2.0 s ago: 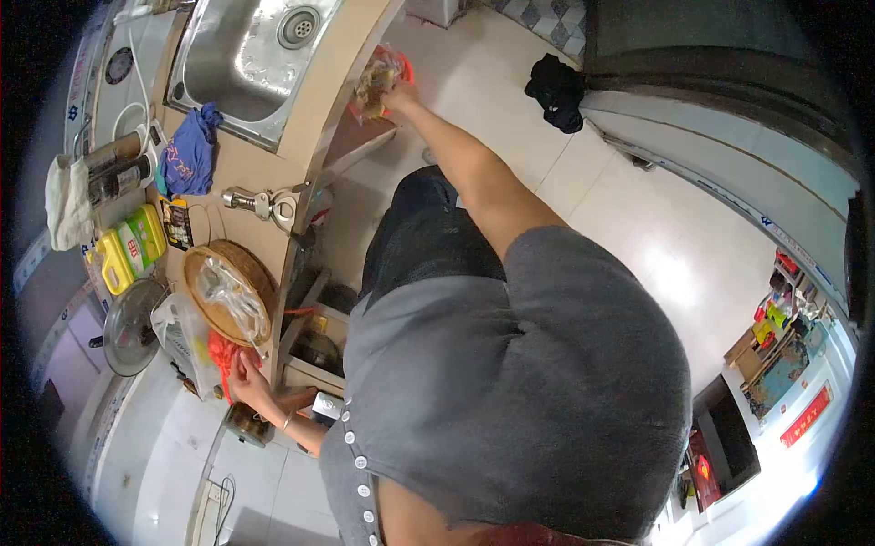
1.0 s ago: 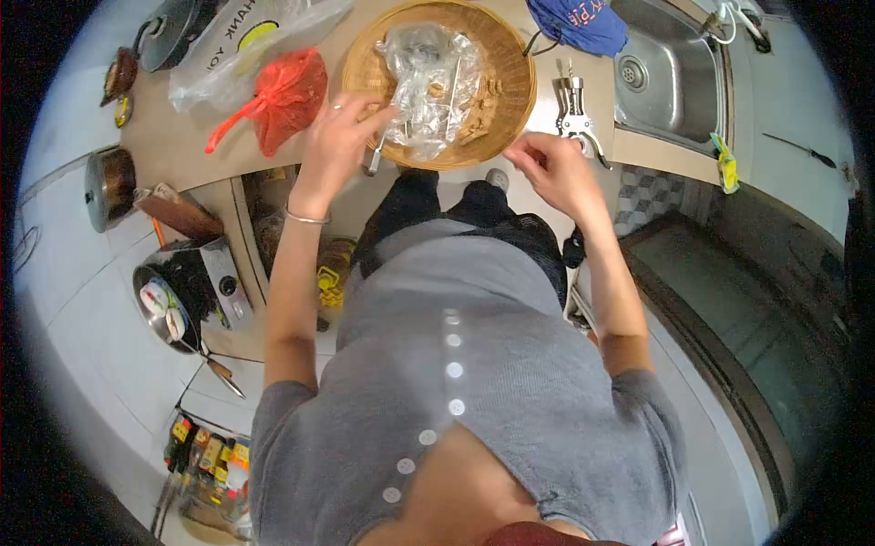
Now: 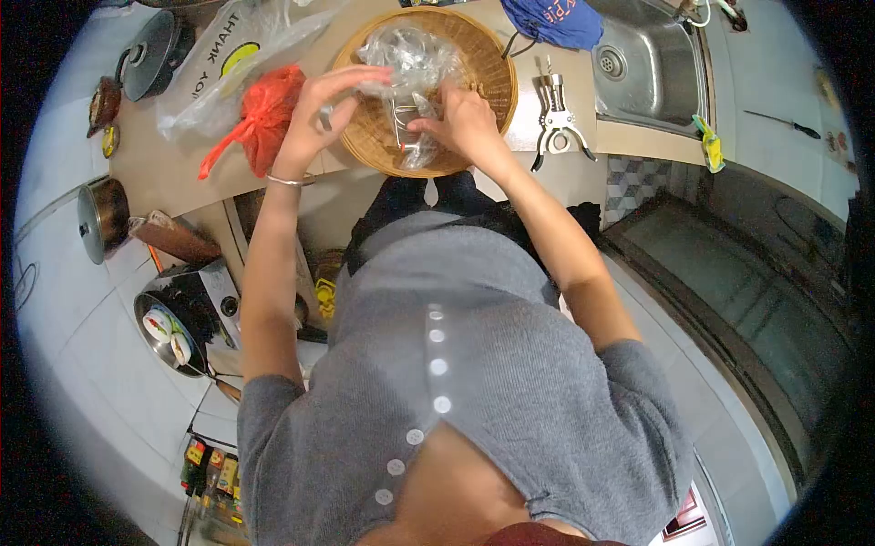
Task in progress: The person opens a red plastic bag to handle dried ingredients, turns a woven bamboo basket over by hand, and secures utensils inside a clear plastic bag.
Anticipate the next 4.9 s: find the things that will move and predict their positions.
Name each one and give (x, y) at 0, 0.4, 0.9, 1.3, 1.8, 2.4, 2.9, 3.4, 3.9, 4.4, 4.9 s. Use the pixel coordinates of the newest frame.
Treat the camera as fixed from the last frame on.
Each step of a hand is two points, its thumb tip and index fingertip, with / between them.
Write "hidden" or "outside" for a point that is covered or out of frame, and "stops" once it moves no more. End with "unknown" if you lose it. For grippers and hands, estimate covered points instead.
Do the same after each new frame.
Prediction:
clear plastic bag: (410, 75) (415, 71) (410, 83) (400, 104) (397, 131) (403, 117) (402, 114) (409, 118) (389, 130) (422, 113) (412, 100)
long-handled steel measuring ladle: (386, 71) (368, 55) (354, 78) (345, 108) (355, 129) (370, 104) (446, 80) (480, 129) (490, 146) (511, 98) (508, 95)
metal wire dish gripper: (409, 115) (424, 100) (405, 110) (398, 143) (402, 173) (400, 162) (395, 157) (394, 163) (417, 146) (358, 104) (347, 95)
left hand: (359, 93)/(385, 77) (361, 49)/(367, 47) (326, 59)/(334, 55) (291, 101)/(283, 93) (308, 122)/(297, 118) (340, 121)/(316, 96) (320, 115)/(297, 99) (324, 130)/(313, 149) (424, 179)/(418, 128) (325, 94)/(355, 98) (349, 107)/(353, 100)
right hand: (421, 120)/(444, 103) (466, 84)/(472, 60) (502, 85)/(480, 76) (514, 93)/(485, 89) (414, 146)/(401, 137) (396, 97)/(384, 83) (445, 76)/(452, 66) (483, 123)/(475, 119) (500, 146)/(482, 142) (506, 99)/(494, 89) (501, 90)/(488, 82)

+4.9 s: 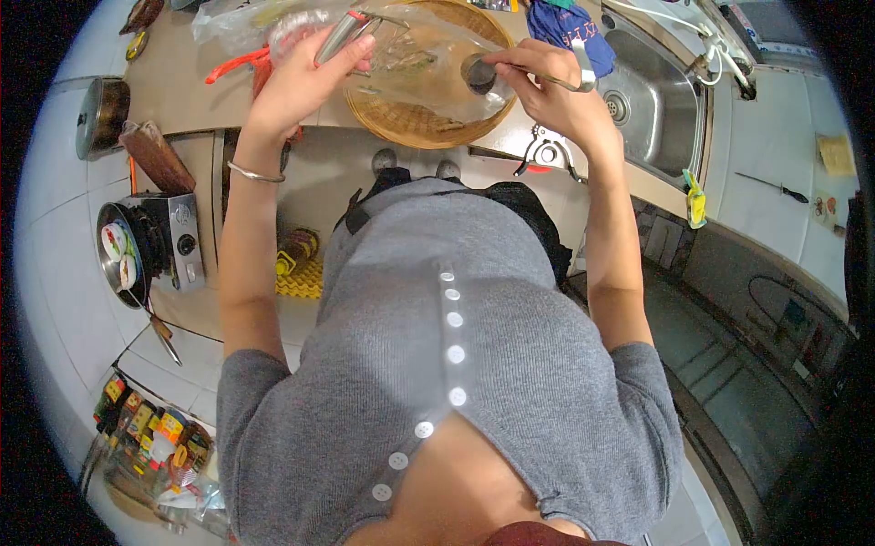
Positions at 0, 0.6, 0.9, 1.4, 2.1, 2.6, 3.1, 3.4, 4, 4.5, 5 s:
clear plastic bag: (421, 63) (420, 81) (428, 78) (416, 73) (385, 75) (401, 68) (441, 29) (504, 6) (722, 83) (720, 166) (796, 182)
long-handled steel measuring ladle: (509, 71) (485, 51) (510, 50) (482, 60) (390, 87) (363, 95) (352, 27) outside (623, 23) (692, 116) (726, 183)
metal wire dish gripper: (366, 38) (342, 56) (341, 58) (353, 57) (388, 75) (391, 91) outside outside outside (688, 102) (701, 189)
left hand: (367, 37)/(371, 41) (301, 40)/(338, 32) (275, 37)/(324, 34) (320, 42)/(347, 37) (395, 82)/(387, 59) (375, 96)/(372, 65) (365, 13)/outside outside outside (691, 119)/(710, 109) (723, 153)/(754, 199)
right hand: (503, 65)/(494, 57) (529, 38)/(506, 43) (550, 33)/(528, 37) (478, 51)/(479, 51) (432, 93)/(432, 75) (467, 93)/(471, 85) (516, 65)/(549, 68) (629, 79)/(620, 35) (790, 161)/(795, 114) (740, 236)/(755, 211) (759, 250)/(779, 246)

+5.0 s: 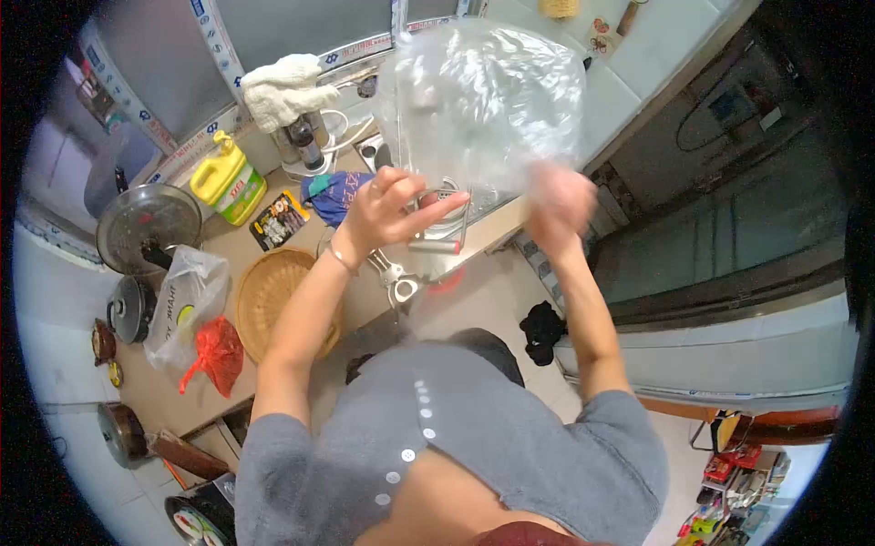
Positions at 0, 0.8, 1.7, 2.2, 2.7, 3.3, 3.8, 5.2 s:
clear plastic bag: (481, 106) (434, 142) (420, 180) (389, 156) (411, 186) (355, 203) (266, 233) (192, 409)
long-handled steel measuring ladle: (435, 202) (405, 166) (392, 143) (405, 166) (423, 189) (365, 234) (281, 231) (207, 418)
metal wire dish gripper: (439, 222) (415, 150) (396, 142) (404, 147) (422, 160) (381, 219) (323, 196) (193, 416)
left hand: (419, 186)/(458, 180) (401, 154)/(422, 120) (400, 156)/(381, 151) (362, 182)/(374, 130) (355, 139)/(359, 108) (348, 154)/(343, 104) (274, 204)/(251, 154) (165, 401)/(179, 392)
right hand: (531, 182)/(533, 157) (492, 169)/(486, 150) (416, 165)/(423, 115) (416, 146)/(428, 124) (426, 162)/(425, 129) (351, 147)/(344, 113) (253, 107)/(233, 107) (235, 347)/(227, 340)

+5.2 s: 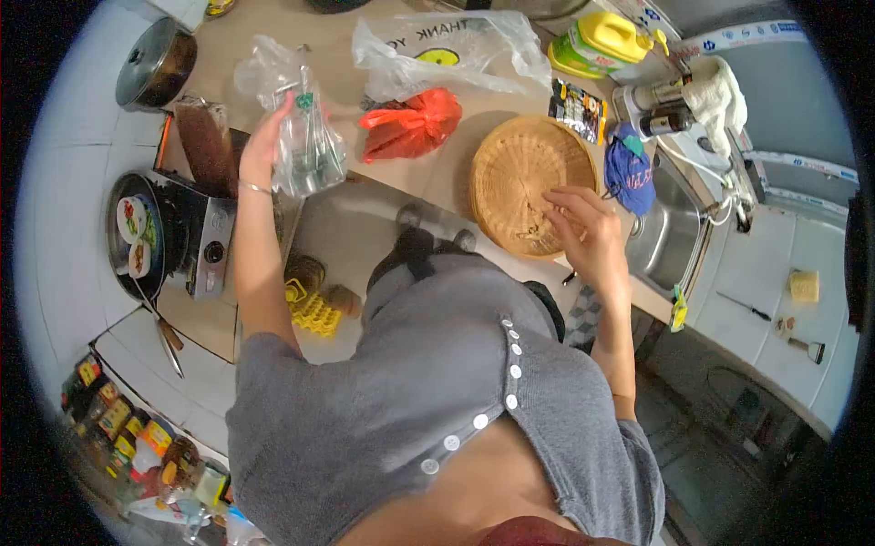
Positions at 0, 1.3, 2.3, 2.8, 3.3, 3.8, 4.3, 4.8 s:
woven bamboo basket: (535, 186) (534, 183) (724, 253) (718, 218) (636, 164) (613, 170) (596, 158) (585, 172)
clear plastic bag: (297, 126) (342, 75) (325, 90) (317, 98) stops
long-handled steel measuring ladle: (304, 150) (345, 120) (336, 122) stops
metal wire dish gripper: (314, 147) hidden hidden (324, 128) stops
white THANK YOU plastic bag: (448, 55) (448, 55) (658, 180) (627, 230) (594, 222) (579, 205) (560, 192) (547, 210)
left hand: (285, 92)/(312, 99) (401, 27)/outside (674, 131)/(688, 135) (627, 206)/(651, 181) (579, 168)/(600, 131) (565, 150)/(578, 124) (543, 175)/(540, 160) (515, 173)/(512, 156)
right hand: (554, 216)/(553, 198) (563, 228)/(554, 223) (716, 302)/(709, 293) (724, 270)/(713, 249) (656, 229)/(658, 211) (645, 219)/(672, 193) (632, 202)/(659, 177) (636, 197)/(656, 173)

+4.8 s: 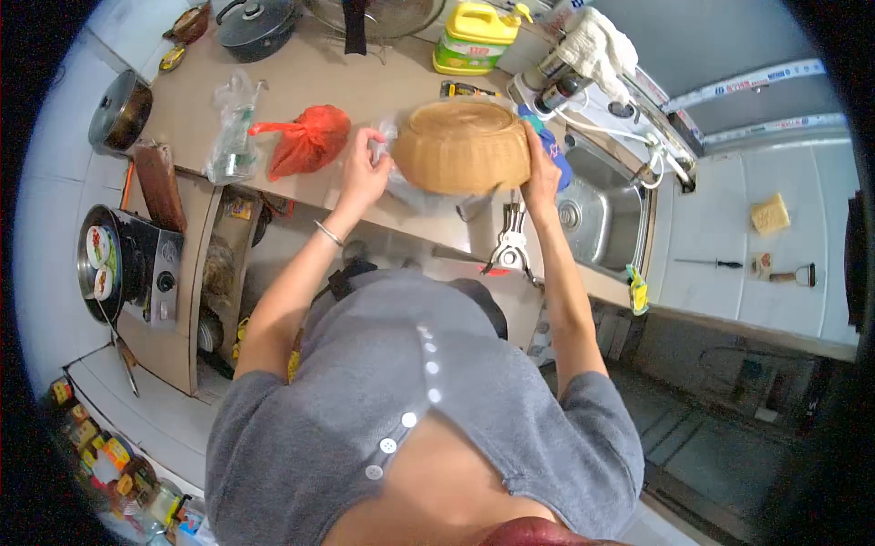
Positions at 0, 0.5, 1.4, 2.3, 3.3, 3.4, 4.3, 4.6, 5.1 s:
woven bamboo basket: (461, 146) (450, 146) (508, 85) (487, 98) (486, 92) (489, 90) (467, 107) (498, 92) (494, 86)
white THANK YOU plastic bag: (427, 188) (409, 190) (420, 161) (448, 174) (448, 174) (448, 174) (448, 174) (448, 174) (443, 159)
left hand: (385, 157)/(378, 143) (372, 165)/(366, 142) (367, 159)/(362, 131) (410, 125)/(403, 106) (390, 112)/(387, 96) (396, 109)/(386, 89) (385, 107)/(383, 85) (406, 130)/(403, 123) (444, 154)/(429, 154)
right hand: (524, 160)/(533, 126) (521, 152)/(522, 120) (542, 140)/(538, 133) (534, 155)/(528, 150) (541, 138)/(535, 133) (546, 137)/(546, 131) (540, 174)/(560, 140) (555, 162)/(576, 136) (559, 142)/(582, 117)

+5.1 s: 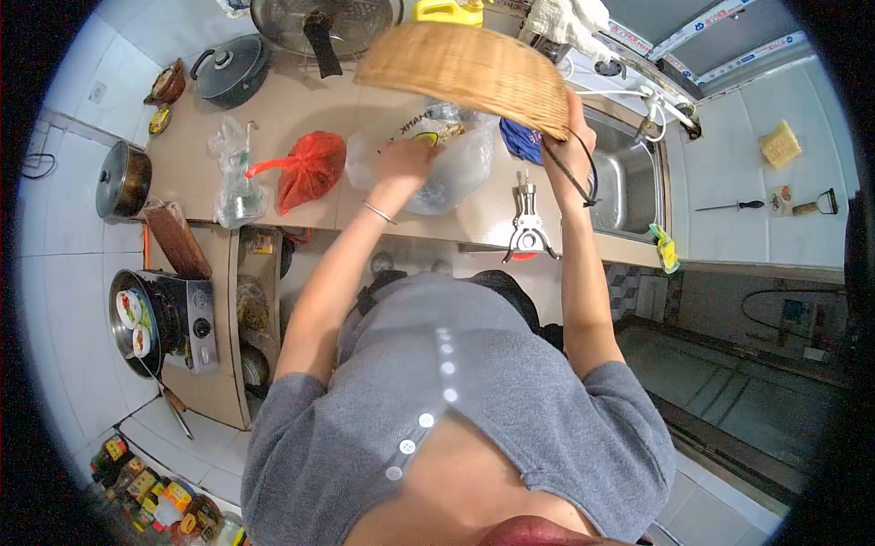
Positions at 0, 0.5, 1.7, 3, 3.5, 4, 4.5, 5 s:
woven bamboo basket: (465, 76) (433, 139) (445, 136) (449, 140) (436, 141) (432, 154) (430, 152) (420, 167)
white THANK YOU plastic bag: (431, 161) (411, 188) (369, 195) (368, 196) hidden hidden hidden hidden
left hand: (438, 153)/(424, 156) (375, 184)/(370, 179) (358, 163)/(355, 150) (357, 173)/(351, 159) (334, 149)/(331, 136) (326, 143)/(350, 146) (312, 161)/(333, 141) (284, 178)/(307, 142)
right hand: (545, 117)/(560, 85) (505, 136)/(497, 101) (522, 131)/(495, 129) (516, 135)/(495, 134) (523, 128)/(501, 121) (535, 127)/(504, 120) (547, 123)/(513, 118) (565, 197)/(553, 138)

